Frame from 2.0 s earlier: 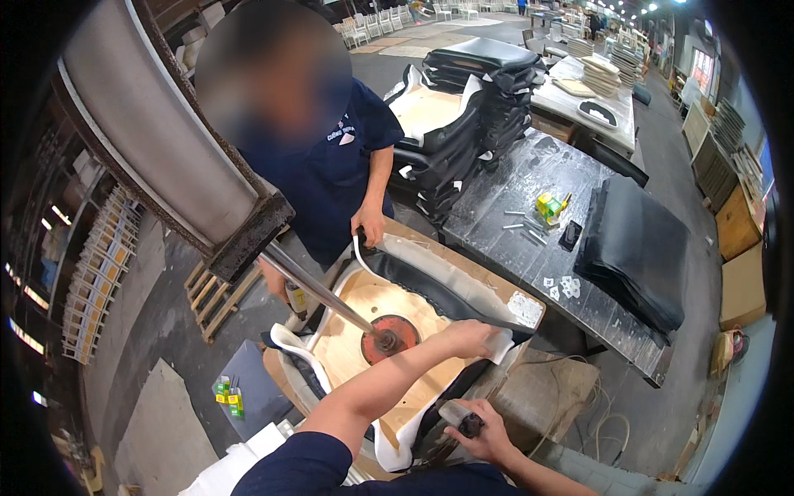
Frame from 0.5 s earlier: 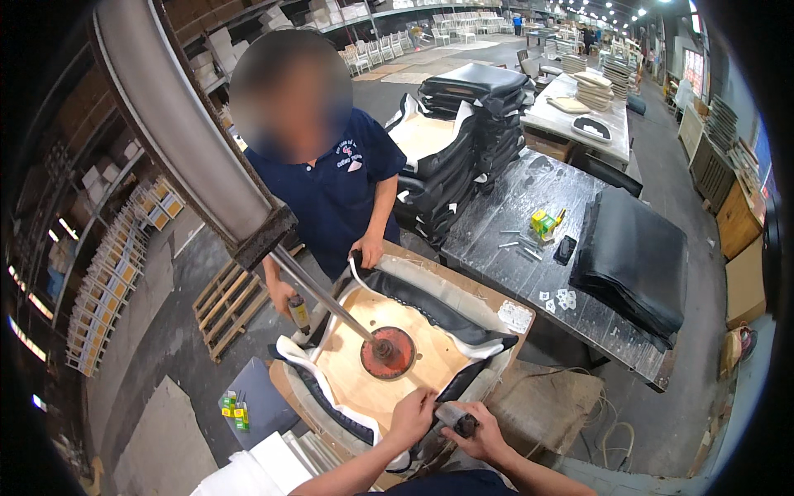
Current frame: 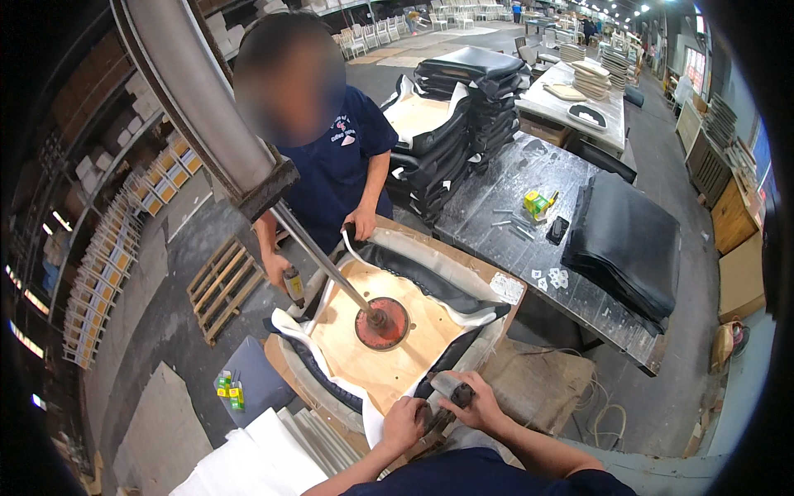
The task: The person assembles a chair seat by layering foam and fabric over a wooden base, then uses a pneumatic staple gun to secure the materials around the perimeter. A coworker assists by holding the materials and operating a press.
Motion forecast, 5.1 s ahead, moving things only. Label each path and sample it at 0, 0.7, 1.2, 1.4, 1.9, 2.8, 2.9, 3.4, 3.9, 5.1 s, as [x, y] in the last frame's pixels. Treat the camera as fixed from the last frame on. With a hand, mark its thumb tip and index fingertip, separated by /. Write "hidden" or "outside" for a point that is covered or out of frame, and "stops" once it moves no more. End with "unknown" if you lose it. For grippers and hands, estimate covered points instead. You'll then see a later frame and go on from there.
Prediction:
silver and black pneumatic staple gun: [452, 392] [500, 379] [549, 314] [548, 317] [558, 336] [563, 367] [561, 370] [568, 380] [568, 344] [550, 270]
left hand: [423, 412]/[425, 403] [433, 309]/[421, 300] [438, 299]/[420, 289] [442, 310]/[430, 301] [465, 355]/[457, 342] [468, 350]/[459, 339] [467, 351]/[457, 340] [466, 351]/[457, 340] [457, 352]/[451, 344] [455, 381]/[439, 373]
right hand: [442, 401]/[446, 373] [483, 395]/[487, 364] [538, 330]/[539, 305] [540, 331]/[540, 308] [551, 347]/[556, 332] [554, 374]/[562, 368] [552, 377]/[560, 368] [556, 388]/[566, 378] [558, 346]/[564, 343] [542, 260]/[544, 264]

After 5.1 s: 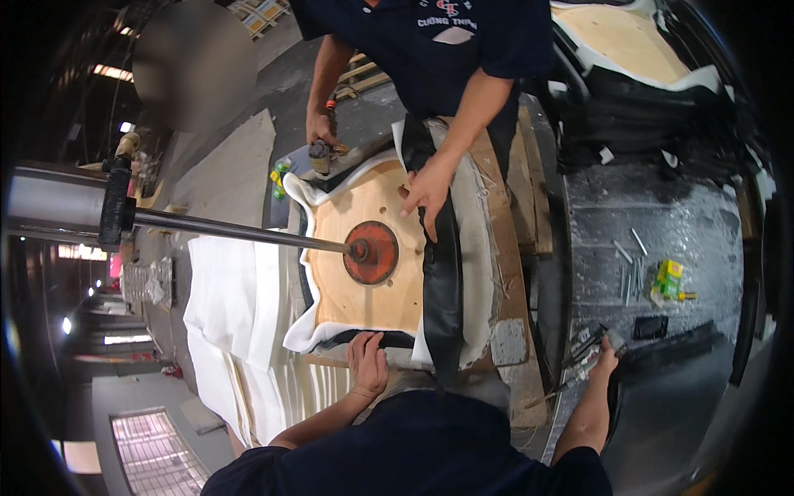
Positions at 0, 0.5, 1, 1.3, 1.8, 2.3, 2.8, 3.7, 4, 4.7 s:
silver and black pneumatic staple gun: [595, 350] [599, 335] [603, 335] [597, 330] [581, 343] stops
left hand: [382, 351]/[381, 332] [382, 351]/[379, 331] [381, 352]/[378, 331] [383, 349]/[380, 330] [292, 268]/[286, 262] [309, 271]/[301, 264] stops
right hand: [606, 331]/[603, 335] [608, 312]/[606, 320] [612, 321]/[612, 324] [600, 310]/[612, 310] [478, 271]/[505, 248] [482, 280]/[500, 255] [483, 280]/[495, 251] stops

